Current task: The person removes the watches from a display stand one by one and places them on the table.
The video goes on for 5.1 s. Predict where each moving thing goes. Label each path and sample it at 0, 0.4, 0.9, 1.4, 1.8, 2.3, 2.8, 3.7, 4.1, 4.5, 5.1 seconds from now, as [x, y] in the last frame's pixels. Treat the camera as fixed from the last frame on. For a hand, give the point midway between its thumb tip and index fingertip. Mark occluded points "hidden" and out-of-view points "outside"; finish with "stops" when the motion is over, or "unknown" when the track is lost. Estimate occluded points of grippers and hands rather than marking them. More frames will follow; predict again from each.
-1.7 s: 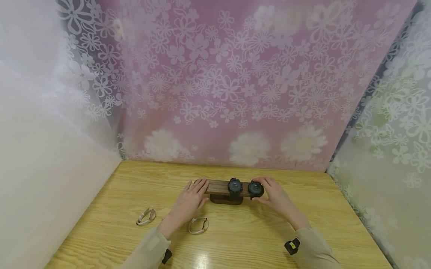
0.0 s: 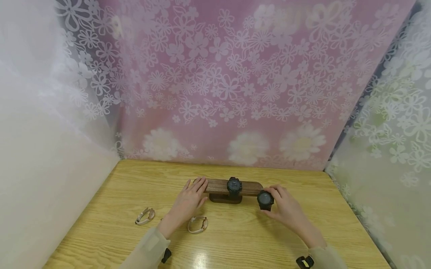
black and dark olive wristwatch: [265, 200] [257, 208] [253, 216] [249, 222] stops
right hand: [267, 199] [259, 207] [252, 216] [248, 222] [247, 222] [246, 222] [245, 222] [245, 217] [247, 210] [250, 202] [245, 187]

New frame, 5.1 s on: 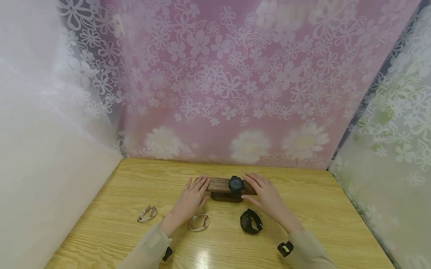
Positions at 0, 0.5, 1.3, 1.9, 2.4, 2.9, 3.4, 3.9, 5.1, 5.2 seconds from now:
black wristwatch with bluish dial: [236, 185] [237, 185] [241, 186] [248, 186] [253, 186] [256, 187] [264, 187] [273, 190] [280, 212] [280, 213]
right hand: [246, 186] [237, 185] [241, 185] [247, 185] [253, 186] [255, 186] [264, 187] [272, 189] [280, 211] [280, 212]

